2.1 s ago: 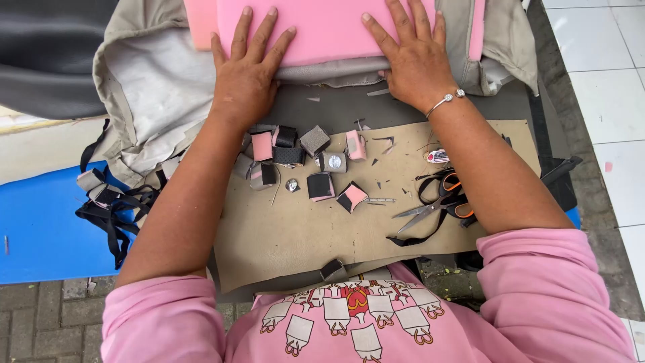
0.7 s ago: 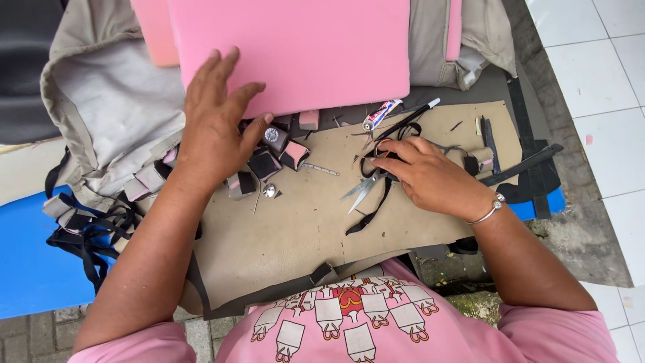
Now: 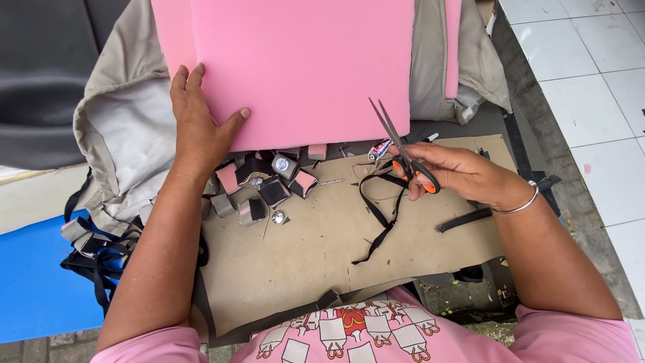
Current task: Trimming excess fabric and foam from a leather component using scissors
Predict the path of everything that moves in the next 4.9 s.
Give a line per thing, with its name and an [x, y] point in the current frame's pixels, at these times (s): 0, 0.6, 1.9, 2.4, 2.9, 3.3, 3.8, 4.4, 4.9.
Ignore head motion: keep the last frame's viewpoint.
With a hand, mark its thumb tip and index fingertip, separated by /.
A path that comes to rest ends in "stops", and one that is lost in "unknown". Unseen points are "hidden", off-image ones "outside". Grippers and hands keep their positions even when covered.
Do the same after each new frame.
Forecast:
black and orange scissors: [405, 157] [352, 123] [344, 95] [335, 101] [271, 189] [244, 195] [244, 199] [341, 118] [377, 100]
grey-beige leather cover with white lining: [123, 126] [138, 134] [142, 133] [152, 166] [145, 168] [147, 175] [145, 163] [223, 124] [218, 105]
square pink foam sheet: [300, 66] [356, 68] stops
left hand: [244, 111]/[199, 67] [117, 159]/[70, 137] [197, 194]/[153, 147] [195, 210]/[178, 189] [200, 211]/[181, 198] [214, 216]/[193, 201] [199, 212]/[197, 203] [317, 140]/[299, 129] [318, 85]/[288, 87]
right hand: [427, 176]/[400, 149] [361, 144]/[342, 117] [342, 114]/[337, 92] [336, 125]/[331, 101] [281, 195]/[276, 200] [248, 203]/[238, 207] [252, 209]/[239, 211] [346, 139]/[338, 130] [383, 106]/[364, 104]

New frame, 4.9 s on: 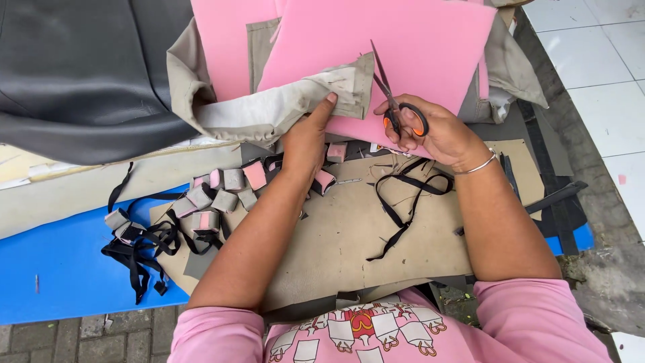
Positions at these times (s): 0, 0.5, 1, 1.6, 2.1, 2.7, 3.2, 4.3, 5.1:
black and orange scissors: [394, 104] [361, 137] [358, 145] [366, 141] [363, 142] [356, 139] [351, 146] [350, 139] [351, 136]
grey-beige leather cover with white lining: [247, 109] [230, 118] [217, 125] [218, 123] [218, 120] [219, 118] [224, 122] stops
left hand: [338, 89]/[310, 93] [326, 101]/[302, 86] [321, 104]/[282, 88] [311, 102]/[285, 85] [323, 101]/[293, 84] [327, 112]/[297, 90] [325, 116]/[302, 101] [319, 110]/[309, 105] [317, 111]/[306, 101]
right hand: [400, 108]/[381, 107] [367, 149]/[352, 146] [357, 161]/[345, 149] [383, 144]/[351, 154] [367, 153]/[350, 144] [357, 161]/[353, 139] [350, 161]/[348, 142] [356, 158]/[350, 135] [360, 155]/[352, 130]

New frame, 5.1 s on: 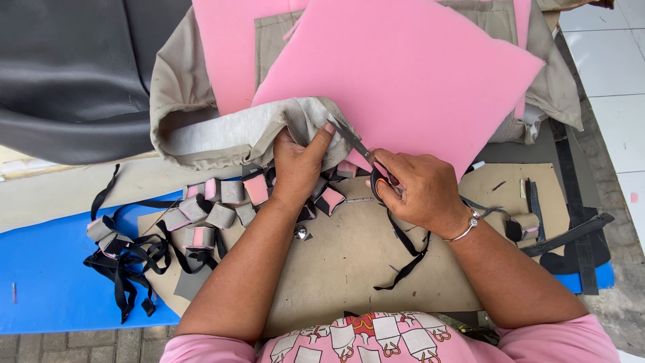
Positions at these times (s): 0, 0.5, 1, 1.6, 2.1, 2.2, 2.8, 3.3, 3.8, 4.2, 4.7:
black and orange scissors: [370, 159] [377, 160] [373, 166] [379, 165] [379, 166] [377, 169] [393, 157] [369, 170] [365, 175] [371, 173] [377, 168]
grey-beige leather cover with white lining: [222, 135] [232, 132] [220, 137] [228, 133] [222, 134] [222, 134] [234, 146] stops
left hand: [332, 125]/[320, 112] [350, 135]/[341, 127] [334, 120]/[311, 106] [346, 130]/[332, 123] [320, 103]/[318, 105] [324, 105]/[315, 106] [334, 146]/[328, 144] [349, 128]/[316, 116] [341, 138]/[310, 127] [330, 137]/[301, 122] [344, 134]/[317, 123]
right hand: [378, 180]/[372, 153] [379, 179]/[375, 156] [379, 189]/[372, 163] [381, 179]/[368, 169] [386, 180]/[371, 170] [381, 187]/[368, 175] [387, 178]/[380, 155] [372, 195]/[368, 166] [370, 195]/[366, 175] [374, 193]/[368, 175] [386, 177]/[379, 162]

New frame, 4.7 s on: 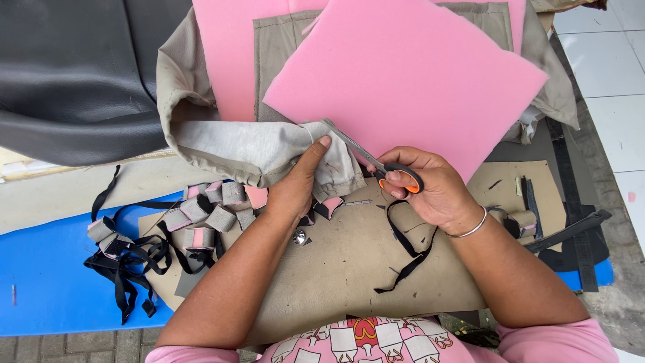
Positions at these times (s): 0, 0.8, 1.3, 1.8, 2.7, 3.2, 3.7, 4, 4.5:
black and orange scissors: [377, 165] [363, 170] [382, 163] [377, 173] [372, 165] [374, 182] [367, 178] [365, 174] [364, 172]
grey-beige leather cover with white lining: [237, 144] [231, 145] [238, 140] [239, 144] [245, 143] [227, 150] stops
left hand: [345, 133]/[317, 123] [312, 130]/[301, 118] [323, 130]/[304, 121] [322, 134]/[298, 123] [331, 141]/[318, 125] [329, 118]/[304, 99] [330, 125]/[303, 105] [331, 121]/[297, 99] [326, 139]/[302, 121]
right hand: [386, 174]/[379, 160] [370, 188]/[363, 165] [396, 170]/[384, 158] [381, 190]/[373, 172] [372, 186]/[365, 164] [377, 200]/[365, 182] [372, 196]/[366, 174] stops

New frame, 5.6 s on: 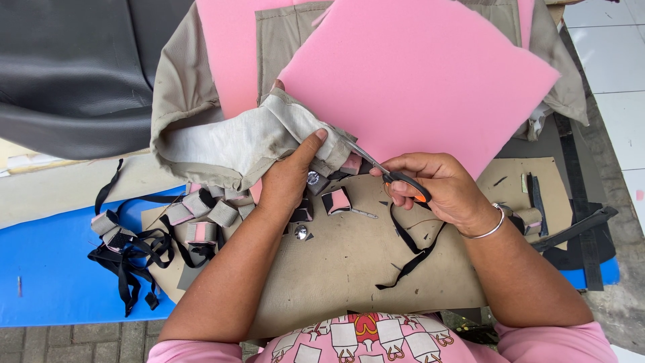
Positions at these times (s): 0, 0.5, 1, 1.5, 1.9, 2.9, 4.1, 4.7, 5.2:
black and orange scissors: [383, 170] [384, 172] [383, 173] [386, 173] [385, 169] [385, 173] [367, 158] [366, 166] [375, 150]
grey-beige leather cover with white lining: [227, 142] [228, 141] [228, 143] [226, 145] [223, 144] [227, 140] [243, 151] [212, 141] [212, 152]
left hand: [330, 132]/[305, 116] [334, 127]/[304, 108] [337, 140]/[312, 122] [333, 112]/[295, 97] [337, 124]/[301, 113] [348, 131]/[304, 93] [354, 150]/[350, 140] [321, 130]/[307, 85] [322, 125]/[316, 75]
right hand: [392, 186]/[378, 170] [394, 189]/[382, 173] [389, 190]/[380, 173] [389, 190]/[379, 170] [388, 186]/[379, 167] [389, 193]/[379, 172] [366, 177]/[357, 159] [363, 189]/[358, 162] [370, 172]/[367, 146]

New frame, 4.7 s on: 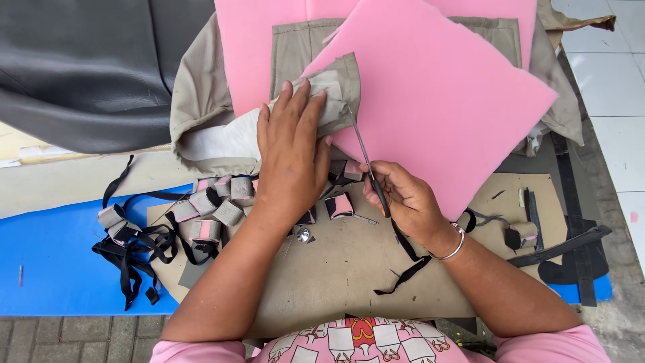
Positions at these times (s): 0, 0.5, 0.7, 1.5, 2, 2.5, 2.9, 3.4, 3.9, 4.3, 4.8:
black and orange scissors: [371, 173] [381, 158] [383, 156] [355, 191] [356, 192] [356, 192] [356, 192] [356, 192] [347, 190] [380, 204] [371, 161]
grey-beige leather cover with white lining: [227, 141] [223, 153] [220, 149] [208, 141] [213, 146] [220, 146] stops
left hand: [330, 137]/[321, 94] [330, 132]/[327, 85] [332, 134]/[329, 115] [304, 93]/[291, 80] [328, 109]/[325, 98] [338, 117]/[341, 110] [348, 122]/[337, 112] [341, 116]/[324, 116] [344, 115]/[328, 110] [337, 107]/[323, 104] [339, 111]/[330, 109]
right hand: [367, 195]/[364, 169] [374, 179]/[373, 154] [376, 179]/[376, 153] [376, 206]/[365, 193] [325, 116]/[332, 88] [354, 98]/[354, 106] [347, 105]/[344, 111] [366, 92]/[367, 68] [380, 207]/[358, 183] [411, 222]/[389, 200] [383, 182]/[366, 160]

